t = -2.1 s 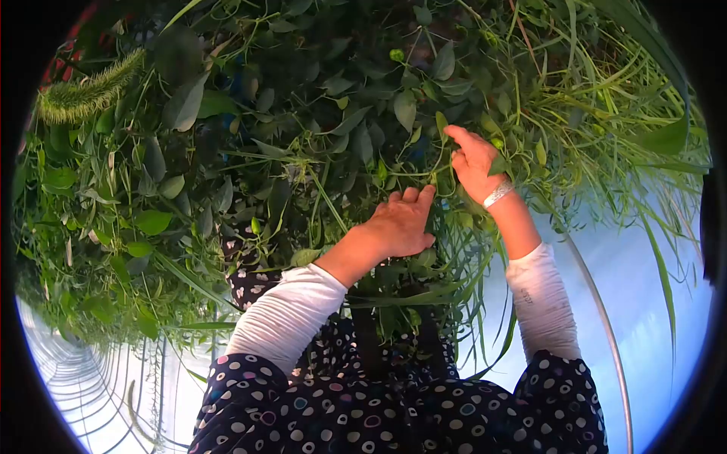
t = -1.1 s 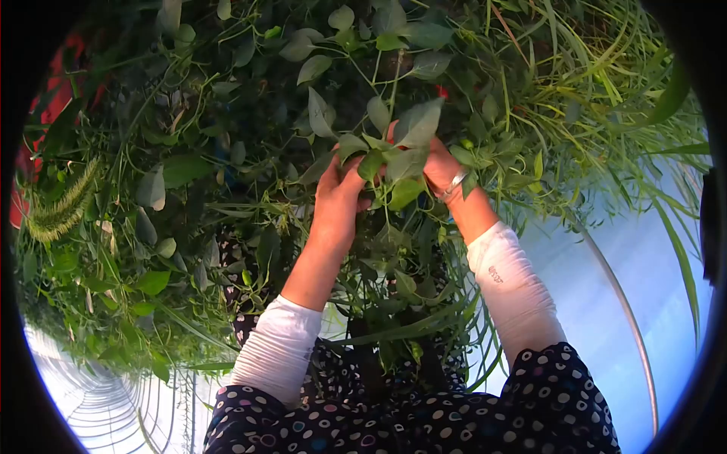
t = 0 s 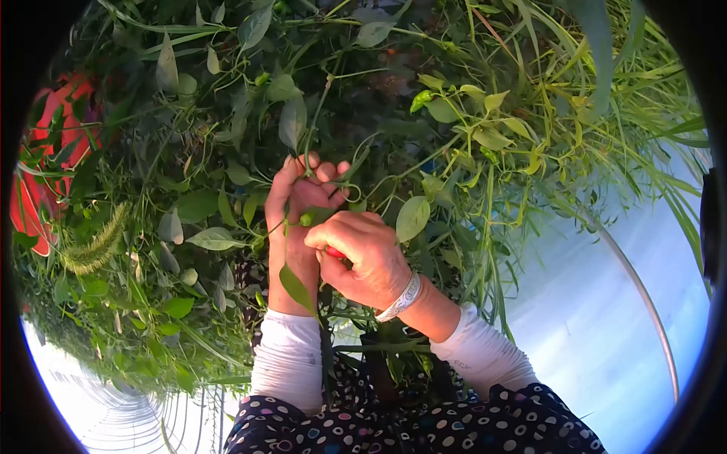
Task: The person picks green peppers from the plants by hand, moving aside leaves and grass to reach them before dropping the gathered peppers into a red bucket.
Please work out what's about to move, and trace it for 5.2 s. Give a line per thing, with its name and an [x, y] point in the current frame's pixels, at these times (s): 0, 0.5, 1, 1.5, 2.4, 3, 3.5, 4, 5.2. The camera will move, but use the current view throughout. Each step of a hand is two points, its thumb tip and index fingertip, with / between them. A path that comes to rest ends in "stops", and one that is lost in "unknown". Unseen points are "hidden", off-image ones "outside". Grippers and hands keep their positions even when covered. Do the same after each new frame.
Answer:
leafy pepper branch: [309, 159] [278, 157] [289, 163] [290, 159] [321, 166] [328, 168] [330, 157] [329, 156] hidden
handful of green and red peppers: [334, 252] hidden hidden hidden [438, 22] [434, 35] [439, 105] [463, 112] [574, 328]
left hand: [289, 161]/[312, 164] [220, 177]/[269, 141] [219, 180]/[260, 151] [226, 172]/[271, 141] [262, 164]/[295, 142] [263, 157]/[304, 144] [258, 158]/[300, 143] [263, 158]/[304, 142] [608, 298]/[618, 285]
right hand: [331, 245]/[329, 245] [363, 163]/[352, 149] [350, 89]/[352, 82] [350, 74]/[358, 79] [432, 6]/[434, 12] [429, 23]/[425, 19] [440, 91]/[426, 70] [443, 116]/[456, 99] [575, 330]/[577, 311]

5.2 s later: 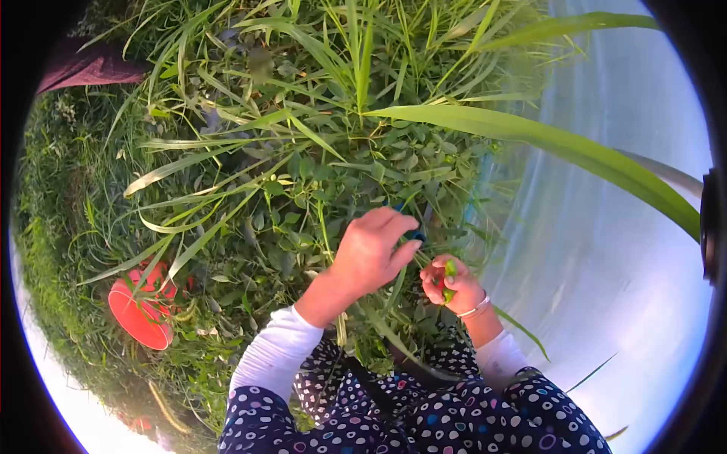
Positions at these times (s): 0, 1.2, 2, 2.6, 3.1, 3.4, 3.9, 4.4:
handful of green and red peppers: [448, 281] [473, 218] hidden hidden [402, 187] [383, 215] [347, 267] [127, 336]
bunch of pepper stems and grass: hidden [337, 213] [353, 235] [351, 237] [359, 237] [351, 227] [344, 220] hidden
left hand: [410, 243]/[412, 225] [324, 224]/[318, 215] [353, 260]/[338, 246] [359, 253]/[354, 238] [350, 253]/[344, 234] [352, 253]/[343, 233] [354, 254]/[342, 231] [345, 233]/[348, 223]
right hand: [451, 283]/[441, 264] [476, 197]/[475, 194] [415, 256]/[416, 242] [344, 290]/[343, 261] [395, 184]/[394, 176] [375, 220]/[371, 206] [336, 259]/[338, 253] [110, 336]/[119, 332]

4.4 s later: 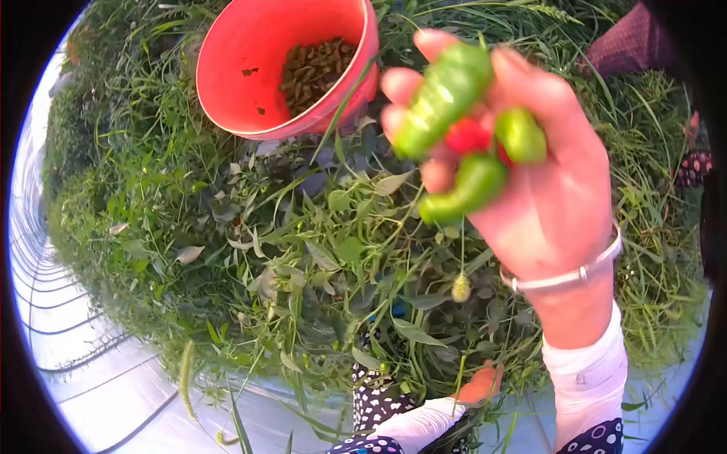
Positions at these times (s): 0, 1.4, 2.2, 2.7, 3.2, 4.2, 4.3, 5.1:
red plastic bucket: [289, 62] [617, 271] [562, 266] stops
bunch of pepper stems and grass: hidden [521, 363] [490, 371] [476, 372] [468, 366] [478, 370] [477, 369] [469, 365]
left hand: [497, 379]/[500, 373] [501, 384]/[512, 365] [466, 385]/[481, 369] [465, 391]/[467, 373] [467, 375]/[462, 366] [476, 381]/[470, 373] [473, 382]/[468, 372] [463, 375]/[460, 365]
right hand: [533, 28]/[423, 39] [655, 336]/[655, 327] [519, 383]/[527, 380] [457, 397]/[473, 383] [475, 414]/[480, 404] [472, 391]/[474, 388] [474, 392]/[474, 391] [524, 371]/[526, 365]

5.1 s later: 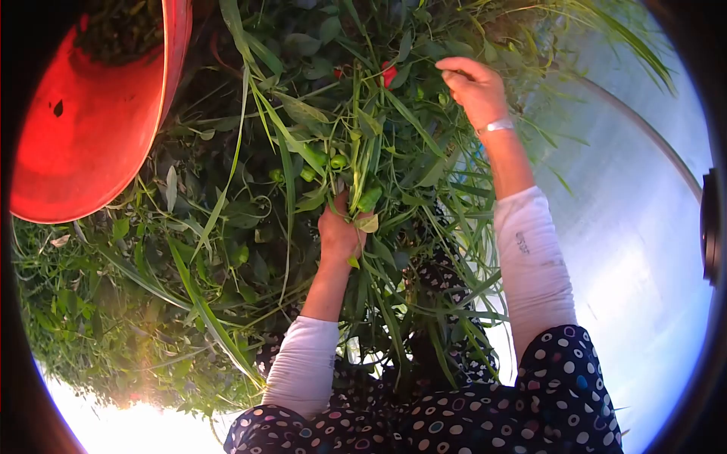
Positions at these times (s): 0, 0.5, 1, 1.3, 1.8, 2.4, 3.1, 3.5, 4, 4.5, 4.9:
bunch of pepper stems and grass: [361, 176] [364, 177] [363, 174] [364, 173] [367, 176] [370, 173] [371, 177] [371, 173] [366, 178] [370, 187] [378, 186]
small handful of red and green peppers: hidden [409, 99] [422, 158] [450, 108] [397, 82] [420, 134] hidden hidden hidden hidden hidden
left hand: [362, 205]/[352, 190] [354, 202]/[355, 193] [369, 207]/[356, 192] [359, 204]/[358, 193] [371, 211]/[357, 191] [372, 210]/[354, 191] [374, 213]/[356, 191] [373, 213]/[355, 193] [374, 210]/[354, 190] [375, 217]/[354, 193] [365, 216]/[356, 204]
right hand: [444, 81]/[440, 66] [400, 114]/[403, 98] [425, 161]/[418, 158] [451, 86]/[441, 87] [388, 83]/[392, 82] [422, 134]/[418, 123] unknown

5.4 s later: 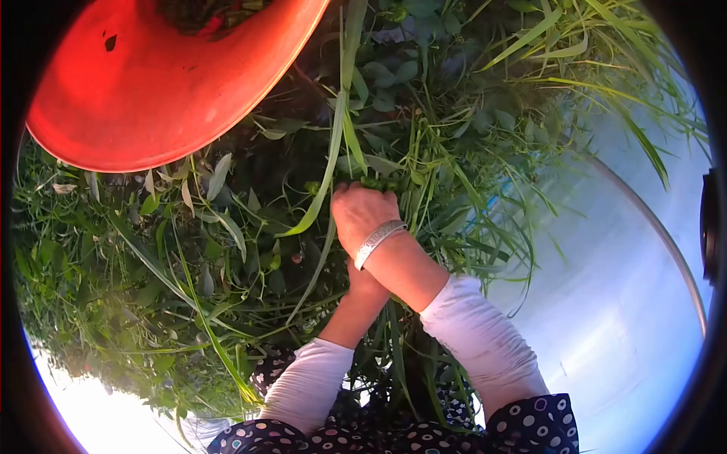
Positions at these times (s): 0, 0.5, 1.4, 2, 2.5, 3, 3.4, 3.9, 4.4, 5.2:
bunch of pepper stems and grass: [413, 202] [403, 202] [408, 204] [413, 205] [411, 204] [406, 199] [393, 226] [384, 219] [388, 213] [381, 201]
handful of green peppers: hidden hidden hidden hidden hidden hidden [391, 310] [459, 184] [492, 108] [475, 273]
left hand: [398, 243]/[389, 231] [389, 253]/[372, 230] [384, 249]/[376, 231] [386, 243]/[381, 229] [388, 245]/[384, 234] [394, 255]/[379, 239] [404, 247]/[396, 232] [387, 239]/[379, 226] [383, 244]/[369, 221] [389, 241]/[380, 230]
right hand: [348, 211]/[348, 195] [345, 216]/[337, 184] [345, 234]/[345, 218] [357, 234]/[354, 218] [352, 245]/[351, 228] [350, 247]/[344, 235] [388, 330]/[374, 321] [353, 27]/[362, 5] [489, 121]/[494, 100] [493, 247]/[441, 212]

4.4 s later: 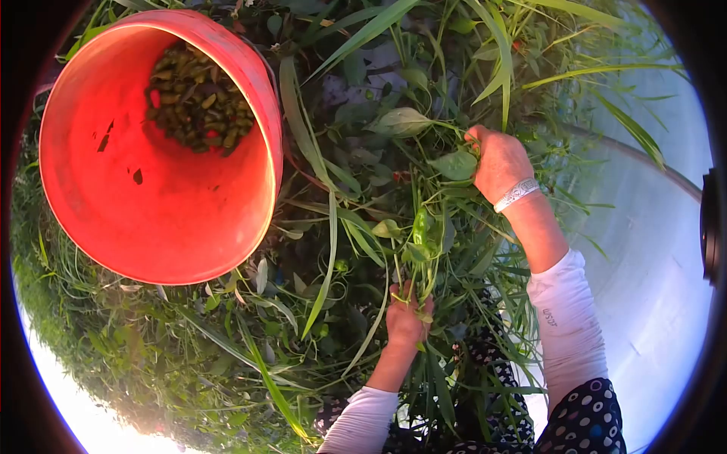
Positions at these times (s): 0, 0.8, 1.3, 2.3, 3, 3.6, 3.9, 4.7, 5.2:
bunch of pepper stems and grass: [418, 267] [407, 259] [420, 224] [419, 264] [415, 271] [419, 276] stops
handful of green peppers: [474, 146] [474, 318] [279, 79] hidden hidden hidden hidden hidden hidden
slender green pepper: hidden hidden hidden [480, 274] [480, 274] [446, 311] [449, 311] [445, 347] hidden
left hand: [419, 296]/[403, 278] [421, 293]/[413, 284] [427, 297]/[412, 282] [424, 282]/[417, 275] [431, 294]/[437, 285] [437, 297]/[437, 290] [434, 300]/[437, 290] [434, 293]/[434, 287] [439, 301]/[429, 288]
right hand: [474, 162]/[472, 138] [485, 293]/[439, 270] [413, 178]/[382, 131] [459, 268]/[474, 229] [465, 303]/[481, 260] [465, 307]/[462, 295] [480, 317]/[464, 304] [441, 357]/[442, 347] [462, 297]/[461, 279]

